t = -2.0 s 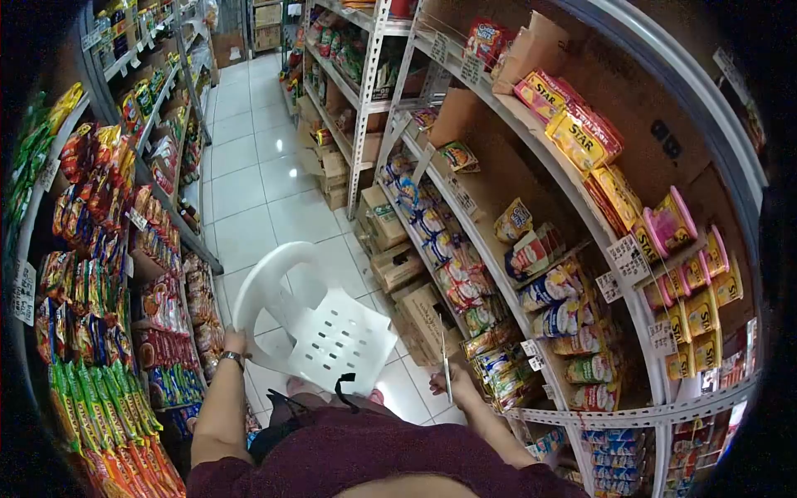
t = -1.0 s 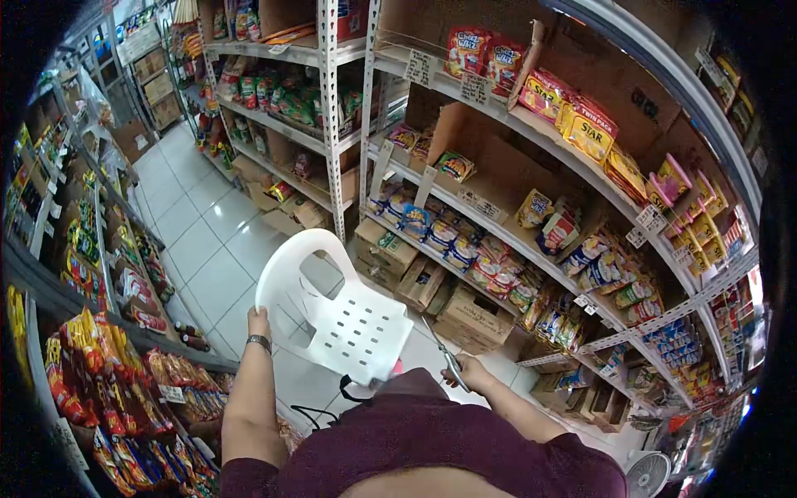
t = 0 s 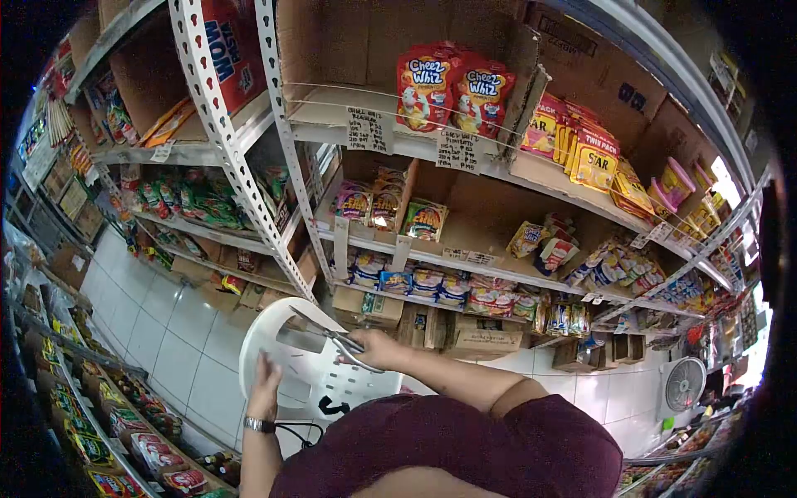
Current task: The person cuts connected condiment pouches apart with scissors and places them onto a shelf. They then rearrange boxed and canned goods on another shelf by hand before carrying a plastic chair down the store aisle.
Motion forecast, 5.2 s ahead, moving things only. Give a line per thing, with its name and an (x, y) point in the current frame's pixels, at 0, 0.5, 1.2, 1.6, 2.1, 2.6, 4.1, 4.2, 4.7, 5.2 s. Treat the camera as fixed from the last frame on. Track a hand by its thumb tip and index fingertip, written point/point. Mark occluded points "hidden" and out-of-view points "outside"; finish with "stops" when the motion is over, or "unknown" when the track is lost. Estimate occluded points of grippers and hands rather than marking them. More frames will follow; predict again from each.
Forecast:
metal scissors: (334, 339) (269, 361) (258, 405) (260, 418) (258, 420) (274, 409) (296, 388) (296, 385) (257, 401) (263, 389)
red Cheez Whiz pouches: (453, 91) (453, 91) (453, 91) (437, 88) (436, 83) (405, 192) (480, 223) stops
left hand: (279, 369)/(260, 353) (247, 341)/(263, 341) (234, 391)/(244, 389) (241, 406)/(252, 403) (241, 409)/(252, 406) (255, 397)/(268, 395) (278, 375)/(290, 374) (281, 373)/(293, 371) (245, 390)/(262, 387) (251, 388)/(265, 370)
right hand: (339, 363)/(346, 348) (294, 390)/(298, 367) (422, 66)/(455, 30) (417, 68)/(449, 38) (425, 56)/(440, 50) (399, 100)/(406, 105) (500, 203)/(495, 186) (493, 107)/(491, 90) (331, 393)/(314, 376) (309, 407)/(305, 392)

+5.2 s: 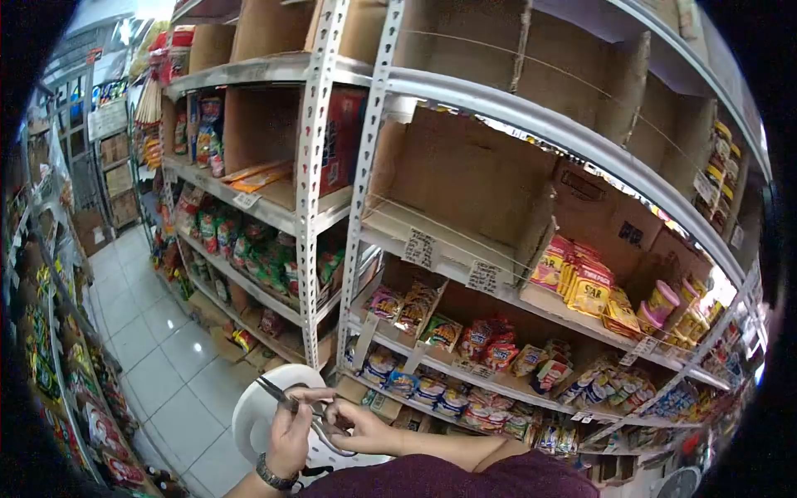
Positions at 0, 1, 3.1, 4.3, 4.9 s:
white plastic chair: (276, 417) (276, 417) (276, 417) (289, 452) (291, 451)
metal scissors: (299, 408) (478, 411) (323, 482) (266, 359) (256, 353)
right hand: (328, 437)/(330, 424) (466, 425)/(474, 423) (323, 496)/(318, 479) (270, 366)/(260, 351) (261, 362)/(256, 350)

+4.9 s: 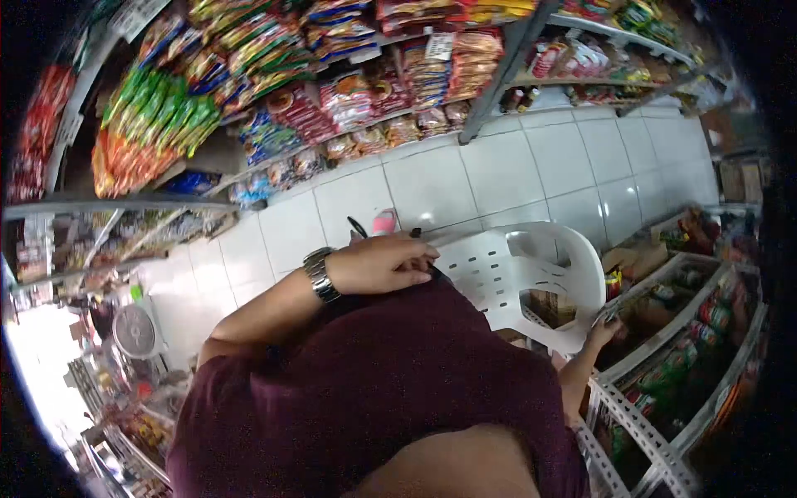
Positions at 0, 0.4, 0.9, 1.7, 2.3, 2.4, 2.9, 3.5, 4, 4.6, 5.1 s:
white plastic chair: (517, 274) (527, 274) (557, 203) (622, 144) (688, 186) (694, 192) (717, 185) stops
metal scissors: (613, 311) (612, 297) (637, 203) (673, 171) (708, 206) (709, 204) (679, 224) (610, 274) (600, 272) (609, 271) (616, 264)
left hand: (423, 278)/(441, 254) (453, 266)/(472, 245) (506, 152)/(522, 142) (598, 113)/(606, 108) (680, 202)/(683, 193) (681, 205)/(684, 197) (693, 168)/(695, 166) (705, 152)/(708, 159) (707, 164)/(712, 175) (703, 157)/(706, 165) (703, 152)/(705, 159)
right hand: (605, 311)/(614, 312) (603, 297)/(617, 303) (629, 206)/(646, 212) (666, 174)/(676, 181) (704, 204)/(708, 212) (703, 203)/(709, 211) (675, 223)/(679, 228) (607, 266)/(605, 281) (600, 262)/(594, 278) (609, 264)/(607, 279) (616, 255)/(613, 271)

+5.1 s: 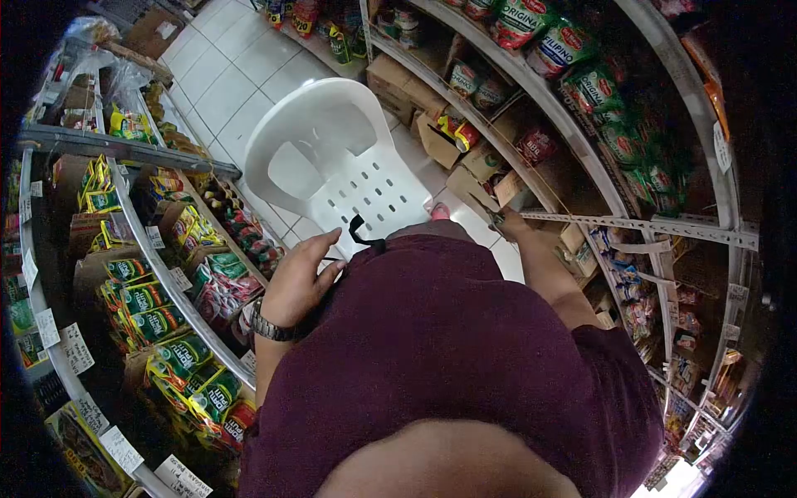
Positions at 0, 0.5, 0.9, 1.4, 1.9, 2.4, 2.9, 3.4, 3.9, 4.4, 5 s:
white plastic chair: (339, 162) (339, 162) (360, 172) (356, 179) (411, 228) (463, 273) (522, 290) hidden hidden hidden (620, 421)
metal scissors: (493, 217) (490, 219) (499, 249) (512, 308) (543, 346) (519, 407) (523, 409) (521, 438) (561, 441) (547, 454) (586, 464)
left hand: (341, 266)/(337, 234) (345, 267)/(343, 235) (277, 133)/(274, 112) (287, 121)/(277, 106) (349, 171)/(323, 155) (428, 233)/(412, 208) (524, 275)/(513, 256) (588, 359)/(583, 344) (605, 383)/(602, 371) (619, 394)/(617, 384) (610, 427)/(608, 421)
right hand: (489, 228)/(500, 214) (487, 230)/(498, 216) (495, 261)/(506, 252) (506, 317)/(517, 313) (538, 354)/(543, 352) (515, 408)/(516, 411) (519, 409)/(518, 413) (519, 437)/(514, 440) (560, 441)/(557, 443) (547, 453)/(542, 456) (586, 464)/(583, 465)

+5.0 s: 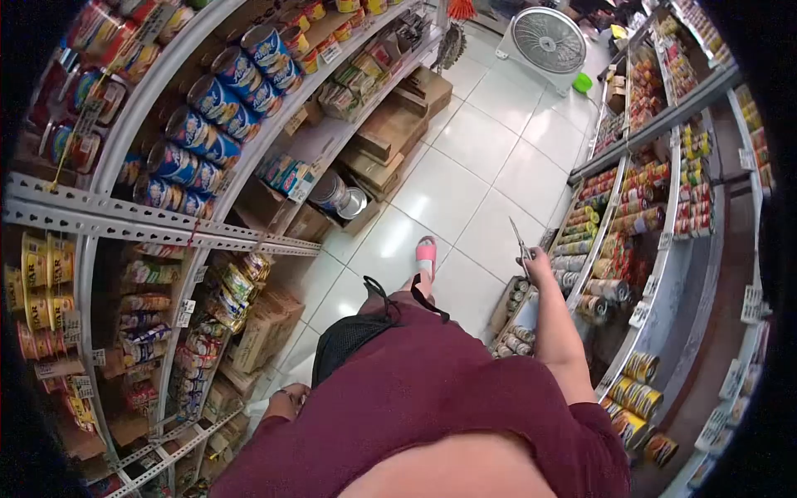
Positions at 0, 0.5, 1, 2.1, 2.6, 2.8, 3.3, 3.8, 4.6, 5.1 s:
white plastic chair: (289, 380) (365, 276) (437, 209) (468, 136) (467, 101) (444, 127) (405, 150) stops
metal scissors: (523, 249) (576, 217) (581, 122) (565, 56) (567, 68) (557, 60) (500, 53) (489, 68) (480, 84) (471, 67)
white gulaman powder sachets: hidden hidden hidden (403, 37) (403, 37) (403, 37) (403, 37) (403, 37) (393, 39) (420, 39)
left hand: (310, 389)/(305, 389) (367, 271)/(358, 281) (421, 222)/(416, 226) (411, 144)/(387, 153) (432, 83)/(413, 86) (402, 122)/(386, 127) (388, 162)/(382, 168) (378, 177)/(370, 183) (393, 41)/(386, 36) (416, 41)/(412, 43)
right hand: (516, 260)/(527, 252) (573, 217)/(575, 218) (580, 126)/(582, 125) (568, 60)/(568, 58) (568, 71)/(569, 70) (557, 63)/(557, 62) (497, 54)/(497, 56) (488, 67)/(485, 69) (477, 86)/(477, 86) (468, 69)/(466, 68)

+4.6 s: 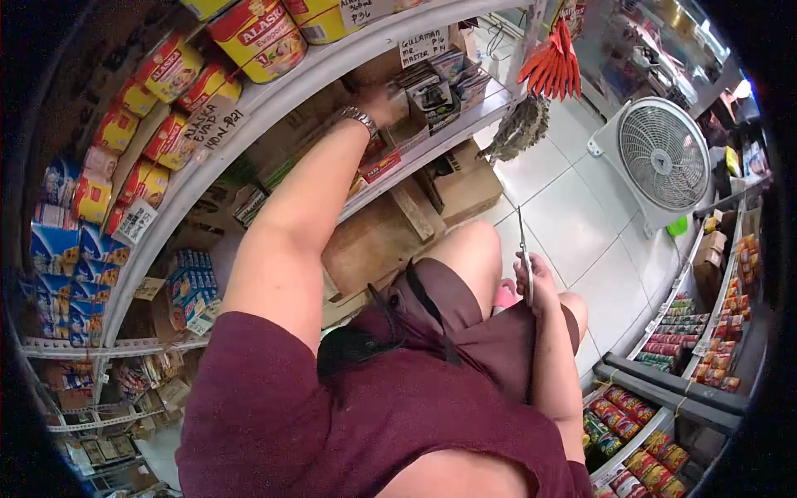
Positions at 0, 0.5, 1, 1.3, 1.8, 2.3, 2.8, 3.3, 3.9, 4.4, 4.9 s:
metal scissors: (526, 258) (521, 225) (485, 217) (485, 217) (490, 219) (486, 223) (486, 224) (484, 223) (484, 227) (482, 229) (484, 238)
white gulaman powder sachets: (394, 105) (419, 134) (443, 197) (440, 203) (453, 195) (446, 168) (394, 97) (384, 103) stops
left hand: (392, 110)/(385, 93) (405, 140)/(398, 141) (400, 98)/(394, 94) (397, 92)/(389, 85) (409, 102)/(406, 98) (437, 162)/(437, 152) (394, 89)/(393, 80) (323, 154)/(322, 146) (298, 163)/(295, 155) (289, 229)/(291, 221) (277, 232)/(268, 199)
right hand: (516, 264)/(519, 256) (510, 232)/(511, 221) (463, 217)/(458, 216) (460, 223)/(463, 219) (473, 216)/(465, 218) (472, 218)/(471, 211) (473, 218)/(474, 213) (471, 218)/(470, 212) (468, 221)/(468, 215) (466, 223)/(466, 215) (468, 231)/(469, 221)

